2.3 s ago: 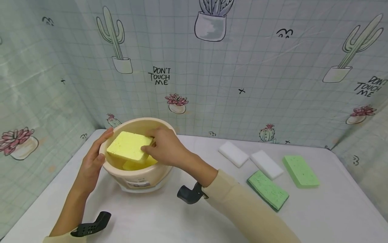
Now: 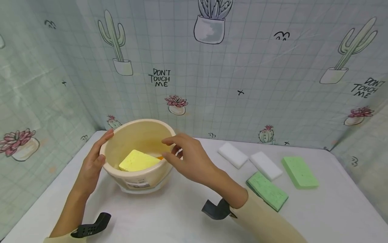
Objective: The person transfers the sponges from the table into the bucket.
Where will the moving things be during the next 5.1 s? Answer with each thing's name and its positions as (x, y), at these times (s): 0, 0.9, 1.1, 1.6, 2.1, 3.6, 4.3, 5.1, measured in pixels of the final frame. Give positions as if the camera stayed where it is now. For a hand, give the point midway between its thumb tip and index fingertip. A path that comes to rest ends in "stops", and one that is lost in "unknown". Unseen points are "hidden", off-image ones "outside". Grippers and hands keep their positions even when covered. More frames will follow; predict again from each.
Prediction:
green sponge with dark scouring pad: (267, 191) (267, 191) (267, 191) (267, 191) (267, 191) (265, 189) (264, 188) (256, 184)
right hand: (161, 149) (217, 168) (228, 172) (262, 186) (279, 193) (278, 200) (278, 201) (271, 193)

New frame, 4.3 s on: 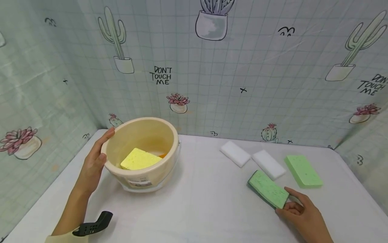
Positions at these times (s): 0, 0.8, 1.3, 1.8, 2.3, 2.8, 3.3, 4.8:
green sponge with dark scouring pad: (268, 189) (260, 184) (245, 174) (228, 164) (204, 160) (188, 153) (163, 149) (131, 146)
right hand: (280, 200) (274, 193) (259, 182) (242, 173) (221, 167) (204, 161) (180, 154) (141, 149)

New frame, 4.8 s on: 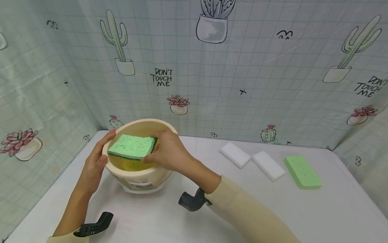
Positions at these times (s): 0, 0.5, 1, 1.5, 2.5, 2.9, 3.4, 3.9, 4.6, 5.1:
green sponge with dark scouring pad: (132, 147) (132, 148) (132, 151) (140, 161) stops
right hand: (142, 150) (141, 151) (142, 148) (144, 144) (199, 149) (221, 155) (243, 161) (248, 160) (243, 161) (239, 159)

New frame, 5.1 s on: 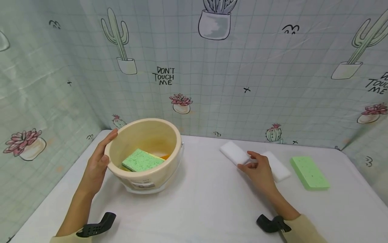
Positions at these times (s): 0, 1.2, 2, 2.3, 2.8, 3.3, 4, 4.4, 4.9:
white sponge: (235, 153) (233, 152) (223, 139) (214, 136) (197, 127) (169, 124) (154, 125) stops
right hand: (243, 159) (241, 158) (232, 147) (223, 144) (208, 137) (182, 133) (168, 133) stops

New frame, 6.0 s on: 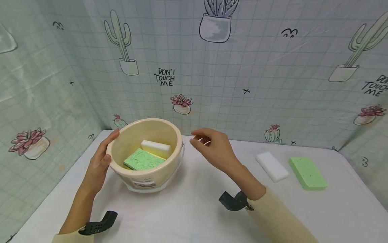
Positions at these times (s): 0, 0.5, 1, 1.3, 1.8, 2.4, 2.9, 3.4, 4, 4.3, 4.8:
white sponge: (272, 166) (272, 166) (272, 166) (272, 166) (272, 166) (272, 165) (273, 166) (272, 166) (271, 165) (268, 165) (264, 161)
right hand: (190, 138) (218, 146) (245, 157) (257, 161) (271, 167) (275, 171) (279, 173) (281, 175) (279, 175) (278, 175) (273, 170)

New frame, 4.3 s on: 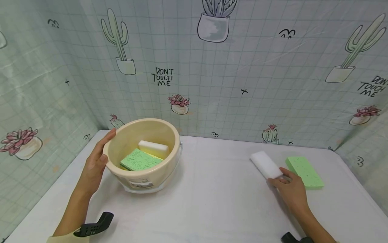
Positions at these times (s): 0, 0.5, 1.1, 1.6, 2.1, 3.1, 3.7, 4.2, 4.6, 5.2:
white sponge: (266, 165) (262, 162) (241, 147) (219, 137) (195, 132) (154, 129) (150, 134) (151, 139) (151, 140) (154, 146)
right hand: (275, 175) (271, 170) (251, 155) (230, 146) (208, 141) (166, 136) (160, 138) (161, 140) (160, 141) (167, 136)

